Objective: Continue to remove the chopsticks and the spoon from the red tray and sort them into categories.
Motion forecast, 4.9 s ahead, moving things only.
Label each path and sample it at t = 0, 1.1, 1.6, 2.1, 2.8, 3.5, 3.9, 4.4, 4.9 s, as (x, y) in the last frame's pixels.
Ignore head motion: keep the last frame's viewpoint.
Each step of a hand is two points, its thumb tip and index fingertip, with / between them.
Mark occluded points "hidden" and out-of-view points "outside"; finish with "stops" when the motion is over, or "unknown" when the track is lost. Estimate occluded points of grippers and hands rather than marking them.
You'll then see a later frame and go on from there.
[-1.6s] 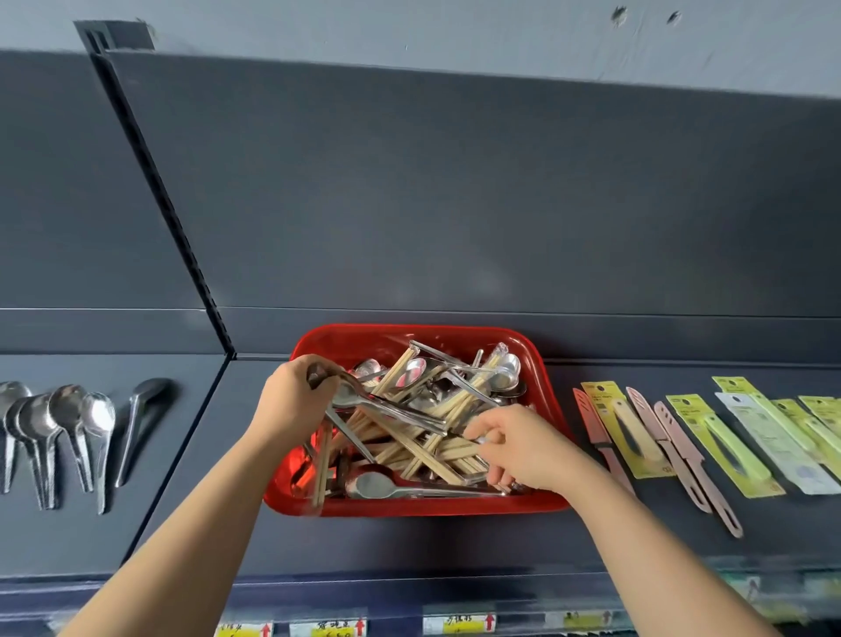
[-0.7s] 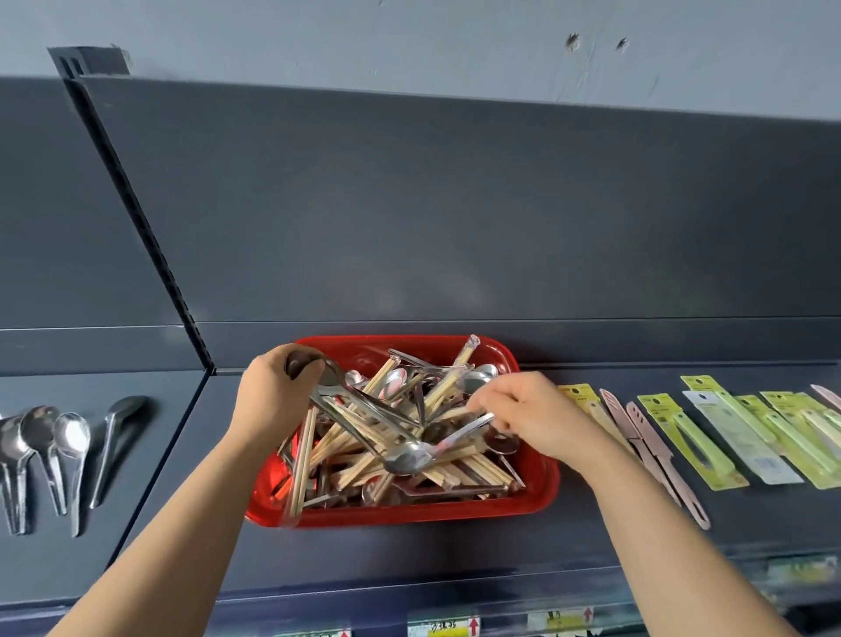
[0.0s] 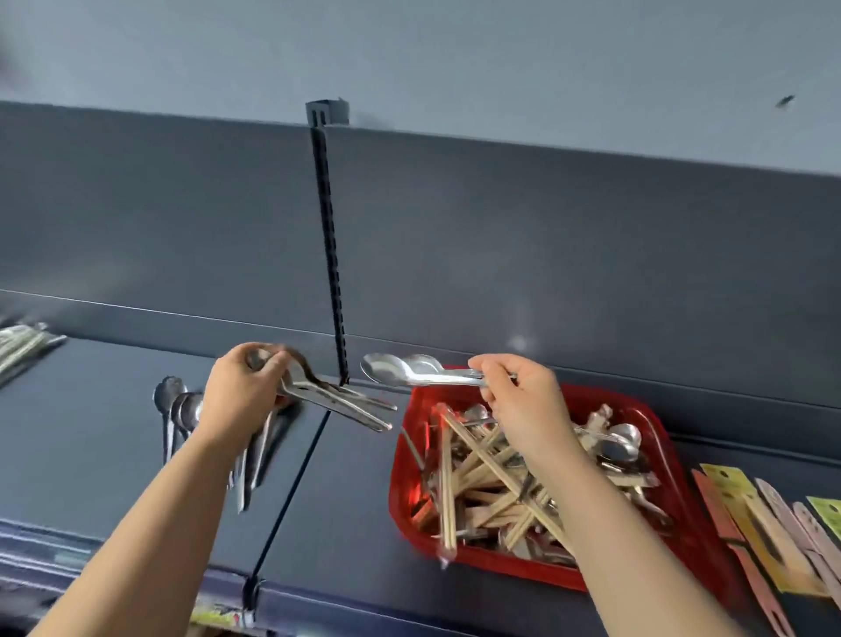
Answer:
bunch of metal spoons: (315, 387) (220, 415) stops
pair of metal spoons: (420, 373) (287, 403) stops
bundle of wrapped chopsticks: hidden hidden hidden (461, 474) (476, 456) (499, 454) (507, 454) (527, 436) (535, 442)
few wrapped chopsticks: hidden (461, 465) (484, 473) (505, 479) (584, 428) (599, 445) (614, 437) (613, 433) (608, 424)
left hand: (285, 353)/(283, 357) (207, 382)/(197, 377) (283, 361)/(280, 363) (470, 468)/(450, 442) (488, 474)/(470, 448) (516, 505)/(494, 475) (516, 476)/(506, 467) (554, 458)/(539, 443) (573, 466)/(565, 465)
right hand: (486, 363)/(465, 366) (288, 434)/(279, 448) (395, 398)/(392, 413) (538, 514)/(564, 525) (616, 465)/(618, 487) (619, 505)/(617, 500) (621, 470)/(626, 491) (618, 467)/(617, 495) (585, 443)/(585, 453)

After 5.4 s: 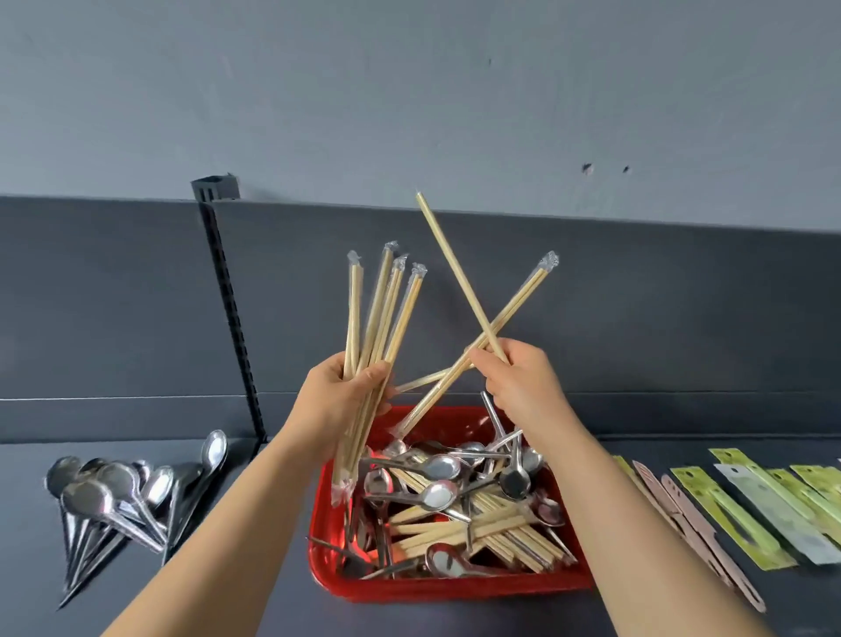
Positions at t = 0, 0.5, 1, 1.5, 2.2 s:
bundle of wrapped chopsticks: (368, 368) outside outside outside outside
few wrapped chopsticks: (484, 339) (132, 383) outside outside outside
left hand: (383, 362)/(384, 373) outside outside outside outside
right hand: (470, 347)/(469, 368) (110, 403)/(140, 427) outside outside outside

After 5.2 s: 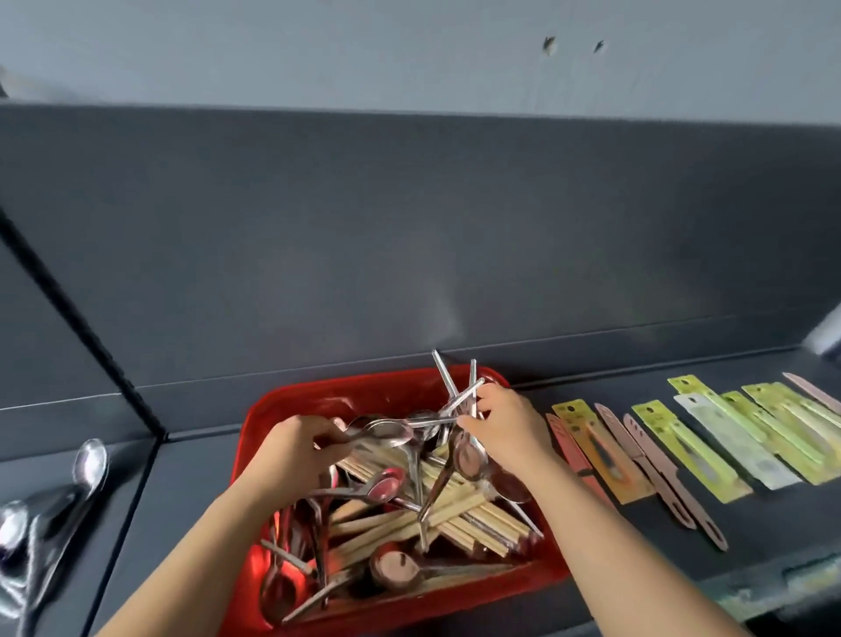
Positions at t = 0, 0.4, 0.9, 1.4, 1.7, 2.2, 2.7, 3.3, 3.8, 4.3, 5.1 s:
few metal spoons: (361, 436) (348, 469) (348, 412) (366, 408) (347, 401) (331, 409) (238, 384) outside outside outside outside
few metal spoons: (463, 414) (458, 424) (498, 414) (476, 403) (473, 398) (444, 400) (375, 371) (65, 527) (62, 553) stops
left hand: (348, 450)/(346, 453) (344, 502)/(346, 477) (358, 419)/(340, 438) (381, 433)/(370, 427) (362, 417)/(353, 427) (343, 419)/(332, 438) (238, 368)/(236, 400) outside outside outside (337, 449)/(338, 441)
right hand: (461, 413)/(471, 402) (458, 426)/(477, 434) (487, 413)/(485, 405) (464, 395)/(466, 413) (463, 396)/(472, 408) (429, 385)/(433, 400) (360, 322)/(356, 347) (89, 470)/(97, 496) (109, 498)/(123, 497) (113, 479)/(142, 466) (465, 424)/(463, 412)

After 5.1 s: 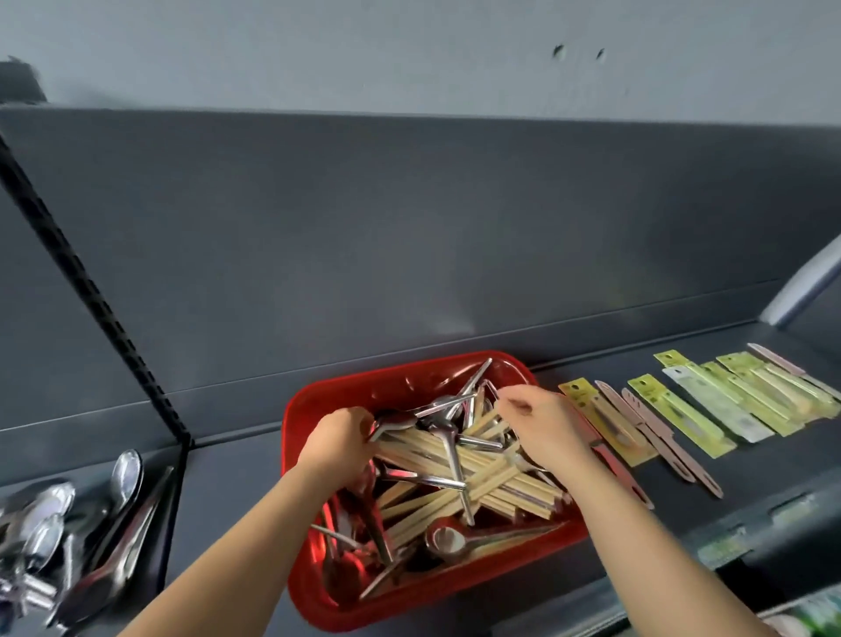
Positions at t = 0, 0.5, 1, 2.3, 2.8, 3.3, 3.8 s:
few metal spoons: (378, 429) (363, 376) (355, 434) (352, 445) (349, 438) (169, 431) outside
few metal spoons: (453, 403) (437, 399) (459, 424) (456, 416) (451, 387) (304, 373) (101, 467)
left hand: (374, 438)/(373, 431) (356, 386)/(351, 399) (378, 496)/(346, 455) (382, 501)/(340, 462) (375, 454)/(366, 465) (213, 432)/(204, 454) outside
right hand: (497, 404)/(492, 394) (464, 383)/(457, 393) (482, 391)/(481, 396) (488, 411)/(493, 440) (487, 393)/(481, 424) (354, 398)/(341, 415) (146, 496)/(135, 506)

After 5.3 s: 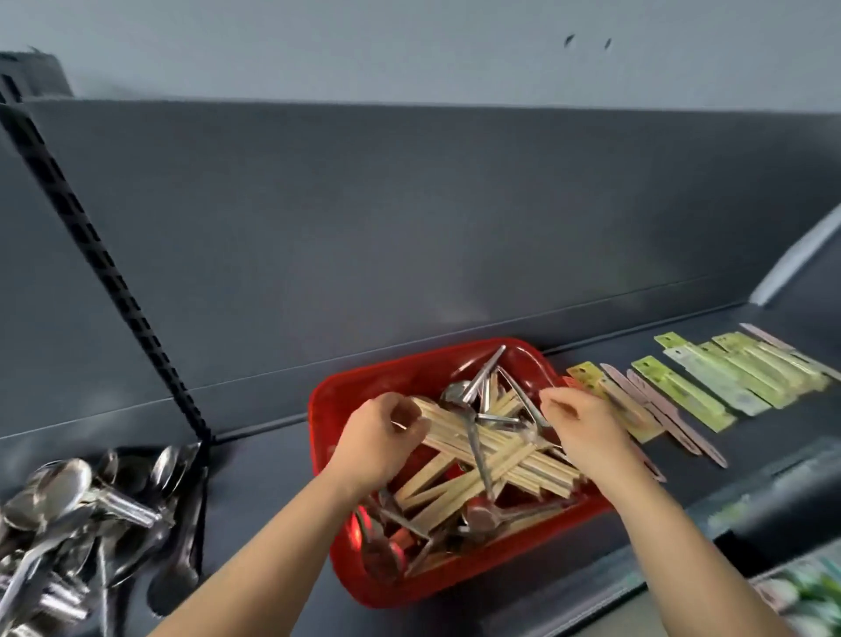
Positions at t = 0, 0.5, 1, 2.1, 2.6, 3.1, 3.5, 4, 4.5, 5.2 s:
few metal spoons: (476, 447) (482, 446) (450, 418) (459, 364) (432, 344) (370, 322) (85, 486) (26, 568) (72, 583) (72, 583)
few metal spoons: hidden hidden (536, 414) (527, 399) (503, 389) (457, 328) (231, 471) (151, 546) (138, 545) (138, 545)
left hand: (424, 421)/(418, 417) (485, 434)/(453, 427) (434, 444)/(437, 447) (457, 386)/(458, 381) (434, 355)/(434, 359) (372, 326)/(377, 321) (97, 452)/(98, 459) (30, 532)/(27, 544) (20, 532)/(24, 519) (309, 441)/(308, 421)
right hand: (544, 404)/(533, 392) (506, 422)/(495, 403) (519, 391)/(510, 371) (509, 366)/(515, 372) (484, 349)/(483, 357) (437, 276)/(433, 284) (203, 398)/(204, 414) (124, 473)/(151, 490) (163, 472)/(155, 478) (460, 424)/(456, 411)

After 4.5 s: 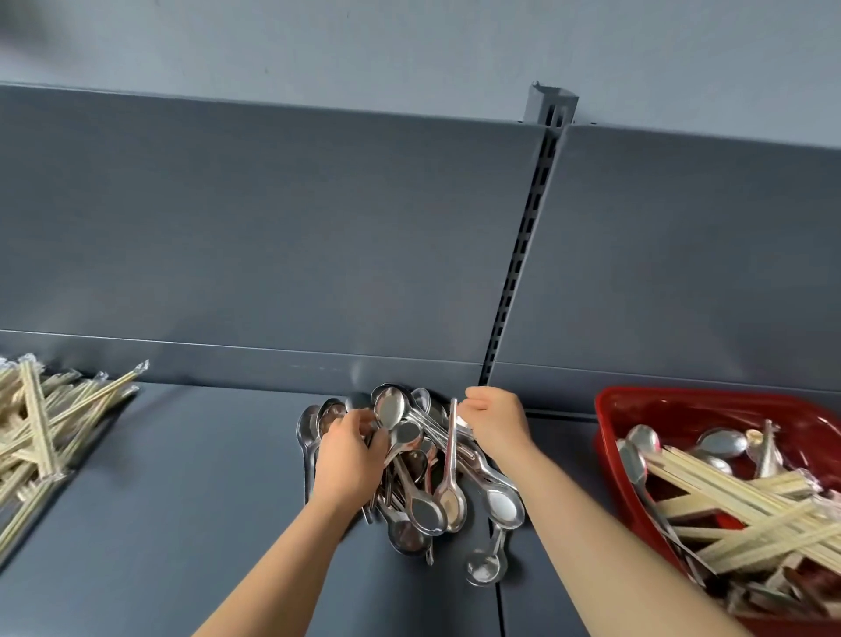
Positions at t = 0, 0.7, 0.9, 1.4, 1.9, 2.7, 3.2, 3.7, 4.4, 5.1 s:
bundle of wrapped chopsticks: hidden (729, 540) (729, 540) (692, 487) (676, 431) (672, 462) (674, 437) (698, 394) (683, 478) (717, 436)
few wrapped chopsticks: hidden (718, 500) (718, 500) (749, 513) (729, 472) (828, 477) (823, 477) (737, 449) (779, 473) outside
left hand: (381, 429)/(378, 420) (627, 445)/(627, 426) (724, 491)/(719, 457) (718, 503)/(714, 492) (711, 430)/(711, 433) (722, 476)/(698, 466) (713, 442)/(686, 441) (747, 396)/(733, 419) (713, 539)/(713, 505) (796, 485)/(759, 462)
right hand: (470, 422)/(469, 425) (775, 485)/(761, 469) (830, 530)/(814, 502) (833, 524)/(808, 488) (793, 502)/(797, 506) outside outside (774, 479)/(764, 461) (822, 499)/(824, 500) outside

